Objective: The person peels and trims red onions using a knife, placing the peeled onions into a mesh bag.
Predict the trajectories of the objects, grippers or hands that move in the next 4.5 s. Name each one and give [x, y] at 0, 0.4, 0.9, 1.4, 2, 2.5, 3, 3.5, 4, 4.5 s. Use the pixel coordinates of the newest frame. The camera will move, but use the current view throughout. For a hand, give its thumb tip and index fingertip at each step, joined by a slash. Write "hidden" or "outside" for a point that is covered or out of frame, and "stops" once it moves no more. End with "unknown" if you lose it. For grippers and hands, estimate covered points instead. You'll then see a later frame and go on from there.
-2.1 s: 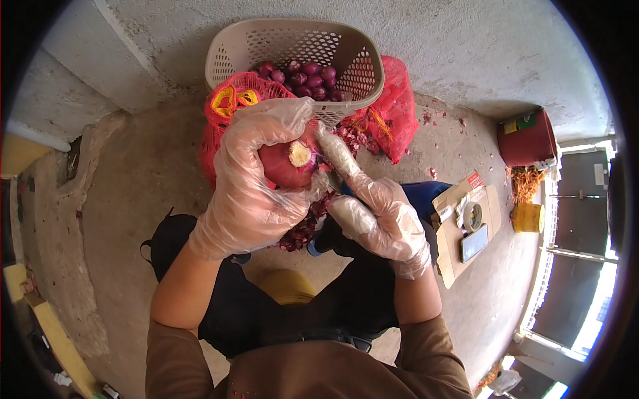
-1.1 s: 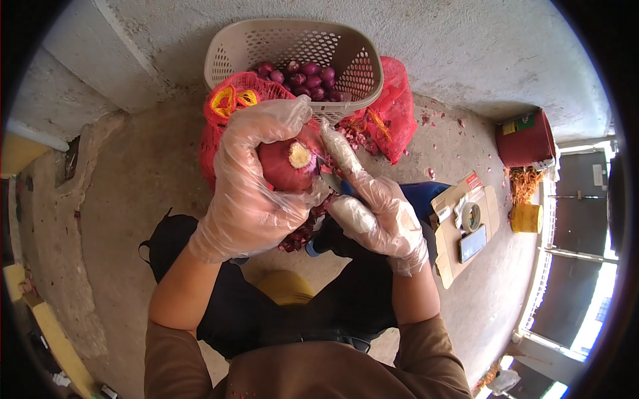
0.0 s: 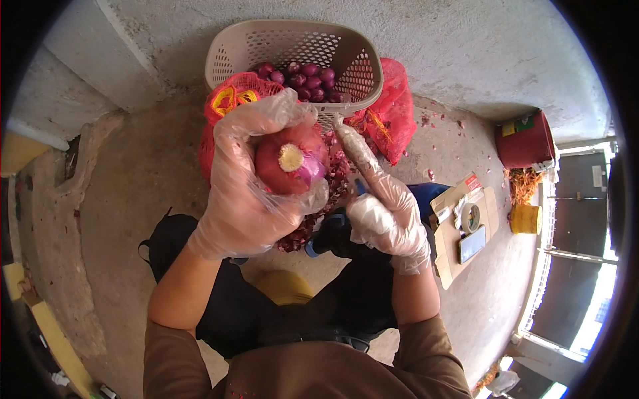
red onion: [291, 160] [292, 156] [295, 162] [301, 174] [297, 171] [299, 176] [294, 157] [303, 160] [305, 158] [310, 163]
small knife with blue handle: [358, 185] [346, 197] [346, 192] [356, 172] [349, 202] [357, 175] [351, 196] [348, 189] [356, 193] [354, 184]
left hand: [310, 184]/[279, 113] [307, 188]/[279, 98] [312, 189]/[291, 120] [313, 199]/[297, 114] [306, 203]/[296, 115] [316, 203]/[294, 128] [315, 186]/[288, 108] [309, 189]/[292, 109] [311, 173]/[299, 103] [300, 179]/[306, 105]
right hand: [353, 206]/[343, 138] [332, 217]/[336, 134] [330, 214]/[333, 134] [347, 188]/[343, 133] [341, 222]/[340, 137] [350, 187]/[341, 135] [341, 219]/[346, 131] [340, 208]/[334, 136] [345, 209]/[347, 127] [343, 203]/[344, 133]

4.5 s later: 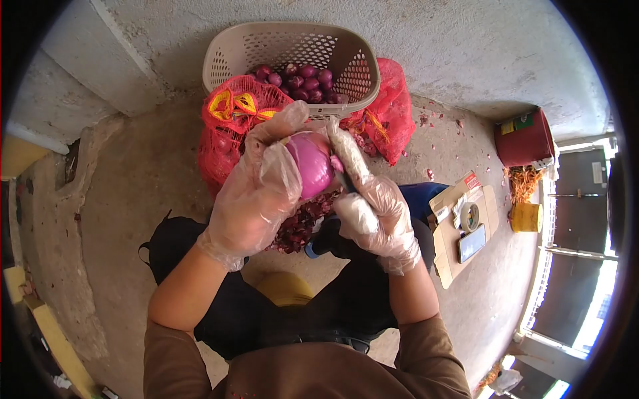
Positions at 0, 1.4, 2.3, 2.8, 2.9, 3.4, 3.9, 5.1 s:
red onion: [304, 165] [299, 166] [298, 164] [291, 168] [290, 169] [289, 144] [301, 149] [297, 152]
small knife with blue handle: [348, 185] [359, 174] [343, 191] [343, 186] [343, 193] [359, 180] [330, 190] [348, 164]
left hand: [292, 181]/[300, 108] [320, 188]/[296, 111] [320, 195]/[296, 124] [311, 185]/[291, 125] [307, 184]/[288, 127] [277, 155]/[288, 92] [284, 155]/[290, 114] [285, 166]/[279, 108]
right hand: [338, 204]/[338, 135] [350, 189]/[337, 139] [338, 220]/[332, 154] [337, 211]/[320, 155] [333, 207]/[320, 148] [345, 193]/[355, 114] [315, 210]/[343, 122] [334, 173]/[349, 114]

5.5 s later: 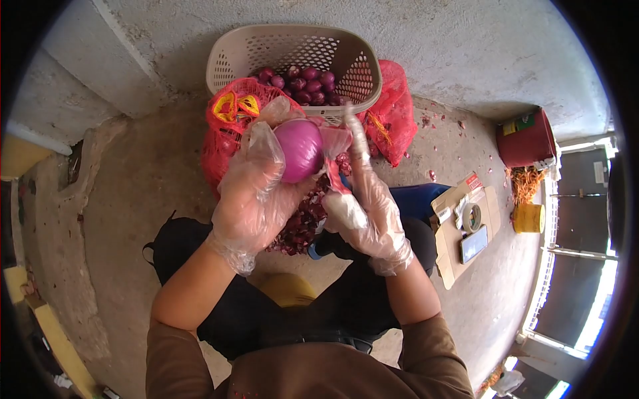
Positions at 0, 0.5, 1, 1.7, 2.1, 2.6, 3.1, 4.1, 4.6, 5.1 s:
red onion: [296, 151] [307, 157] [310, 157] [308, 159] [306, 163] [294, 165] [310, 156] [323, 176] [303, 150] [300, 161]
small knife with blue handle: [343, 182] [354, 166] [354, 178] hidden hidden hidden hidden [373, 152] [374, 162] [343, 184]
left hand: [276, 159]/[291, 101] [312, 179]/[306, 106] [320, 178]/[311, 104] [312, 169]/[312, 110] [296, 156]/[322, 114] [278, 139]/[311, 126] [298, 147]/[313, 111] [312, 160]/[334, 138] [311, 173]/[297, 105] [336, 202]/[301, 122]
right hand: [326, 194]/[350, 114] [346, 172]/[352, 119] [343, 191]/[352, 120] [338, 178]/[338, 124] [343, 182]/[337, 132] [340, 196]/[327, 146] [336, 186]/[332, 136] [371, 163]/[367, 127] [362, 178]/[371, 114] [342, 203]/[340, 138]

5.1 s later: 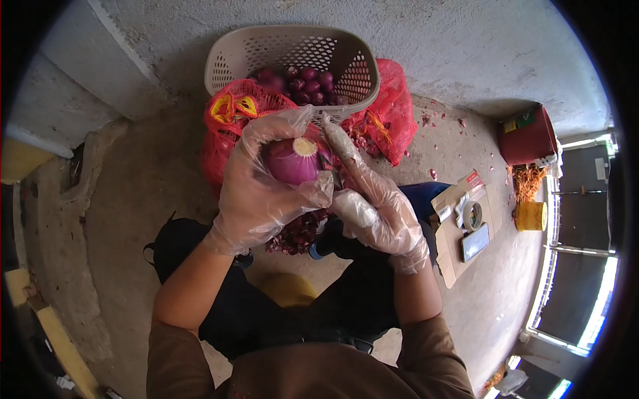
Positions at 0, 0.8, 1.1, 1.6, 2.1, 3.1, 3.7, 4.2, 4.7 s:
small knife with blue handle: [337, 182] [350, 169] [356, 168] [335, 184] [340, 172] [322, 183] [323, 178] [330, 186] [329, 184]
left hand: [330, 200]/[294, 121] [323, 195]/[296, 125] [316, 201]/[299, 125] [316, 183]/[294, 109] [314, 180]/[299, 116] [241, 121]/[305, 115] [249, 128]/[297, 107] stops
right hand: [336, 201]/[334, 136] [348, 182]/[330, 136] [356, 182]/[336, 142] [327, 205]/[334, 127] [334, 189]/[332, 127] [317, 206]/[331, 125] [318, 195]/[328, 124] [324, 204]/[330, 127] [323, 204]/[331, 128]

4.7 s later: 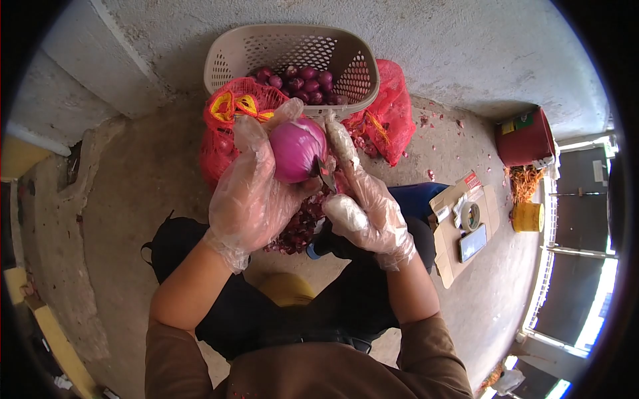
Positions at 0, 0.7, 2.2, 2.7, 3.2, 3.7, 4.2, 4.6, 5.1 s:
red onion: [298, 150] [305, 160] [289, 149] [295, 150] [298, 155] [302, 164] [299, 161] [301, 165] [296, 162]
small knife with blue handle: [330, 184] [364, 171] [337, 191] [334, 194] [333, 192] [337, 198] [331, 197] [333, 200] [319, 199]
left hand: [253, 130]/[295, 103] [295, 164]/[299, 103] [295, 171]/[297, 113] [300, 165]/[299, 107] [293, 151]/[307, 118] [257, 129]/[301, 126] [281, 140]/[301, 108] [268, 132]/[300, 123] [293, 141]/[314, 126]
right hand: [324, 203]/[333, 128] [347, 182]/[356, 111] [336, 212]/[331, 133] [334, 211]/[331, 135] [338, 211]/[332, 134] [345, 218]/[334, 139] [336, 220]/[332, 138] [335, 217]/[339, 131] [326, 219]/[328, 142]

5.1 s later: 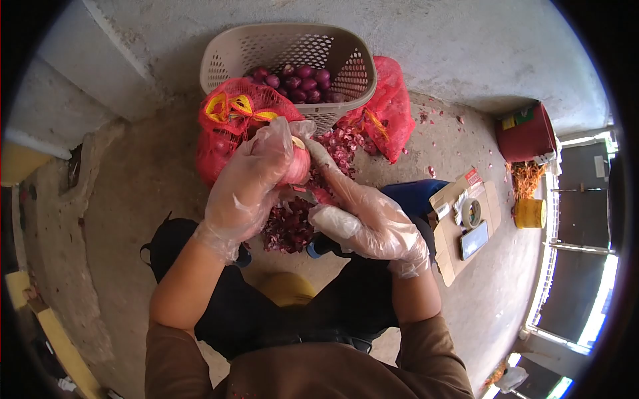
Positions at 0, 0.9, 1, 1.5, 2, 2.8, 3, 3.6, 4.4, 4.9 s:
red onion: [287, 161] [280, 168] [281, 168] [271, 138] [281, 140] [283, 154] [282, 156] [285, 152] [284, 156] [273, 150]
small knife with blue handle: [310, 198] [316, 200] [319, 201] [329, 181] [310, 177] [313, 177] [318, 177] [312, 180] [354, 149] [355, 142]
left hand: [281, 140]/[306, 125] [258, 120]/[294, 127] [257, 120]/[296, 131] [239, 109]/[277, 101] [247, 122]/[293, 107] [239, 117]/[306, 125] [243, 119]/[303, 125] [253, 126]/[289, 108] [263, 131]/[297, 111] [235, 127]/[280, 105]
right hand: [318, 218]/[320, 140] [327, 218]/[312, 151] [329, 221]/[314, 150] [332, 206]/[334, 129] [311, 205]/[319, 126] [311, 204]/[304, 145] [311, 198]/[306, 142] [315, 202]/[314, 126] [347, 163]/[339, 119] [353, 155]/[353, 122]

